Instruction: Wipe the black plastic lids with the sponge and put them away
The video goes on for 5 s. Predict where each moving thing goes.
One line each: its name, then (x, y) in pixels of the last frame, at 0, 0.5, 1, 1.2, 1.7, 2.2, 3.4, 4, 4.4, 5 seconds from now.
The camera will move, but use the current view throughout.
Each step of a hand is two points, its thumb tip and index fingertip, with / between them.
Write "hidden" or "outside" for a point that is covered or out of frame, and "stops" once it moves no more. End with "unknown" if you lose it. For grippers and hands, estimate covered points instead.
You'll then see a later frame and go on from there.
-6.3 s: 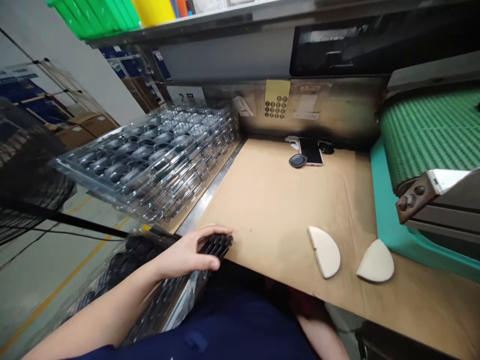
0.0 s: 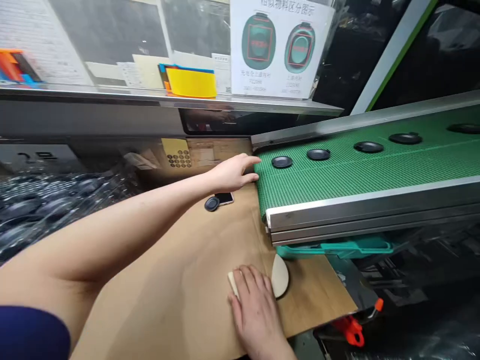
cream half-round sponge: (235, 283) (240, 283) (228, 323) (227, 332) (207, 326) (189, 352) (190, 329) (186, 330) (204, 337) (214, 309)
black oval plastic lid: (282, 162) (260, 171) (205, 309) (198, 322) (195, 328) (191, 326) (190, 323) (189, 321) (186, 321) (197, 328)
left hand: (258, 176)/(260, 161) (265, 184)/(267, 159) (200, 313)/(216, 280) (189, 296)/(219, 285) (190, 306)/(217, 287) (187, 305)/(208, 305) (170, 292)/(206, 303) (166, 295)/(204, 302) (182, 301)/(196, 301) (193, 299)/(219, 293)
right hand: (235, 291)/(233, 269) (239, 295)/(239, 270) (226, 328)/(224, 308) (221, 340)/(220, 315) (206, 334)/(203, 326) (196, 344)/(192, 339) (190, 342)/(186, 334) (184, 341)/(181, 333) (198, 349)/(198, 340) (213, 321)/(212, 310)

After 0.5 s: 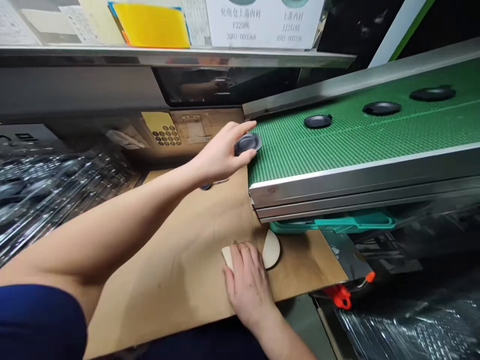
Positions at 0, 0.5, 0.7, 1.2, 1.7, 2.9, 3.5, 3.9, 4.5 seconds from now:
cream half-round sponge: (231, 257) (213, 293) (212, 300) (196, 295) (178, 316) (179, 297) (175, 298) (194, 303) (204, 280)
black oval plastic lid: (247, 144) (192, 281) (187, 291) (185, 295) (180, 294) (179, 292) (178, 290) (175, 291) (188, 296)
left hand: (252, 158)/(255, 129) (186, 285)/(204, 255) (178, 269)/(208, 259) (180, 277)/(207, 261) (177, 277)/(195, 277) (160, 266)/(193, 276) (156, 268)/(192, 274) (171, 274)/(184, 274) (184, 272)/(208, 266)
right hand: (230, 268)/(230, 246) (213, 297)/(209, 281) (209, 307)/(205, 287) (195, 301)/(193, 295) (185, 310)/(182, 305) (179, 308)/(176, 301) (173, 307)/(171, 300) (189, 313)/(189, 305) (202, 290)/(202, 281)

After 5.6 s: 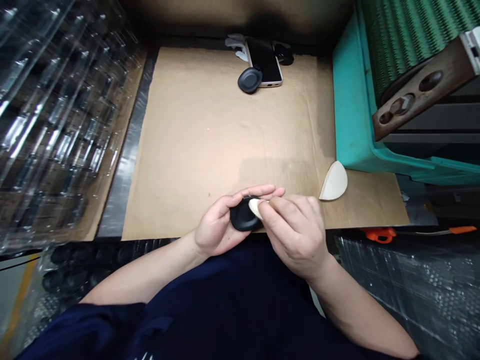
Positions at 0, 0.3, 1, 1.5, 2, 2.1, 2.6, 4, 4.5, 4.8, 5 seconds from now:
cream half-round sponge: (257, 208) (256, 206) (284, 215) (249, 223) (243, 216) (253, 214) (241, 220) (298, 201) (299, 203) (299, 204) (294, 206)
black oval plastic lid: (245, 214) (247, 212) (242, 211) (243, 210) (241, 211) (242, 212) (242, 210) (212, 170) (171, 129) (168, 124) (167, 121)
left hand: (242, 193)/(271, 188) (244, 193)/(273, 189) (223, 177)/(271, 186) (237, 191)/(269, 186) (235, 189)/(266, 193) (232, 186)/(264, 194) (215, 178)/(262, 197) (224, 174)/(220, 157) (182, 131)/(169, 111) (190, 100)/(171, 78) (246, 55)/(235, 7)
right hand: (265, 212)/(257, 205) (263, 211)/(255, 204) (279, 221)/(274, 212) (262, 222)/(252, 216) (253, 221)/(245, 215) (255, 218)/(248, 209) (243, 228)/(235, 220) (291, 201)/(290, 195) (293, 203)/(291, 198) (297, 204)/(291, 201) (294, 206)/(288, 202)

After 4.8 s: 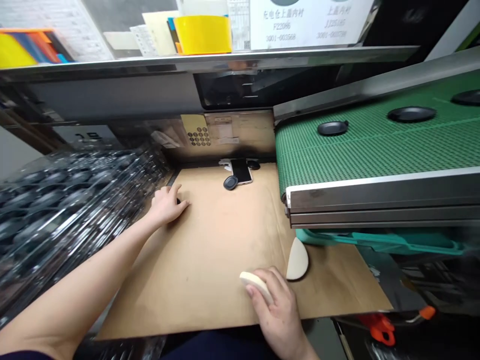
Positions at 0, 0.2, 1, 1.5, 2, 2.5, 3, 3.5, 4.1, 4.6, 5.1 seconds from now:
cream half-round sponge: (257, 285) (254, 287) (255, 286) (256, 286) (220, 286) (217, 303) (208, 286) (194, 308) (206, 308) (225, 287) (226, 280)
black oval plastic lid: (173, 216) (173, 214) (171, 206) stops
black oval plastic lid: (332, 128) (332, 128) (260, 164) (213, 281) (210, 287) (205, 289) (201, 291) (203, 286) (200, 285) (211, 288) (212, 292)
left hand: (191, 199)/(184, 187) (223, 178)/(218, 160) (272, 174)/(265, 157) (207, 258)/(228, 259) (205, 271)/(227, 261) (201, 272)/(217, 268) (188, 259)/(215, 275) (186, 258)/(212, 275) (197, 265)/(207, 269) (207, 266)/(226, 260) (212, 268)/(230, 264)
right hand: (254, 285)/(250, 282) (252, 287)/(250, 283) (252, 288)/(250, 280) (252, 287)/(252, 280) (219, 295)/(218, 285) (215, 302)/(213, 291) (205, 302)/(201, 290) (200, 303)/(198, 294) (209, 311)/(207, 299) (222, 295)/(220, 283) (226, 289)/(226, 277)

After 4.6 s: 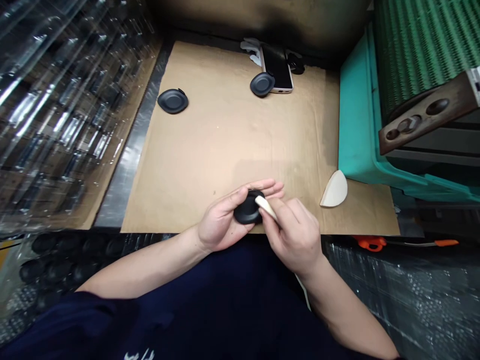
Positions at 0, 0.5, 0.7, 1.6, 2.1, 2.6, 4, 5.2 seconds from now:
cream half-round sponge: (266, 207) (267, 200) (263, 218) (259, 226) (250, 230) (262, 223) (289, 217) (297, 211)
left hand: (244, 184)/(270, 182) (249, 187)/(273, 186) (246, 186)/(272, 183) (241, 190)/(272, 187) (239, 186)/(265, 189) (241, 184)/(271, 187) (232, 174)/(277, 188) (231, 175)/(274, 189)
right hand: (263, 213)/(261, 203) (267, 208)/(266, 198) (264, 215)/(263, 207) (261, 229)/(257, 221) (257, 233)/(251, 225) (264, 226)/(261, 218) (283, 218)/(285, 210) (282, 212)/(286, 204)

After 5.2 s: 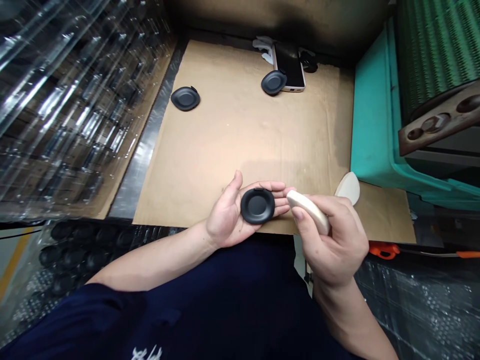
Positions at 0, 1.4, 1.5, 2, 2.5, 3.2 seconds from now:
cream half-round sponge: (308, 211) (268, 220) (278, 208) (276, 232) (257, 238) (298, 229)
left hand: (240, 171)/(284, 188) (252, 181)/(281, 186) (254, 183)/(284, 187) (249, 180)/(283, 188) (247, 179)/(283, 191) (262, 209)/(276, 179)
right hand: (292, 211)/(297, 202) (269, 223)/(267, 212) (276, 217)/(276, 206) (274, 235)/(272, 225) (258, 242)/(253, 229) (288, 229)/(291, 221)

